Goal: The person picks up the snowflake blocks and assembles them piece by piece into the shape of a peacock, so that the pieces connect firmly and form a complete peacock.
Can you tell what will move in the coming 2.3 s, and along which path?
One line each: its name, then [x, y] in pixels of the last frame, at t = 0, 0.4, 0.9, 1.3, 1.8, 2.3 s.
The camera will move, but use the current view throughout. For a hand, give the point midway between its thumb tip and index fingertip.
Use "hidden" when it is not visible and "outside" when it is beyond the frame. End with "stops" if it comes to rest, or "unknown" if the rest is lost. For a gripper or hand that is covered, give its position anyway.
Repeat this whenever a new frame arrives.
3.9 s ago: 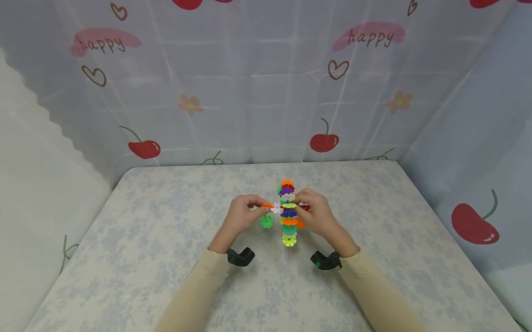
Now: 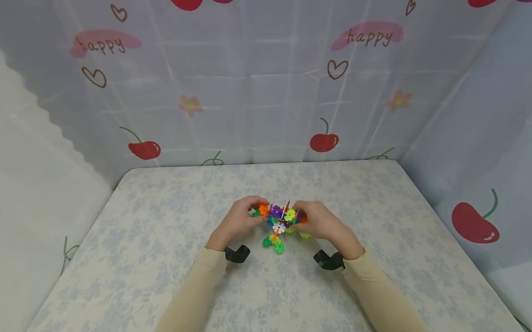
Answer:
left hand: [270, 212] [267, 216] [265, 219] [266, 221] [262, 219] unknown

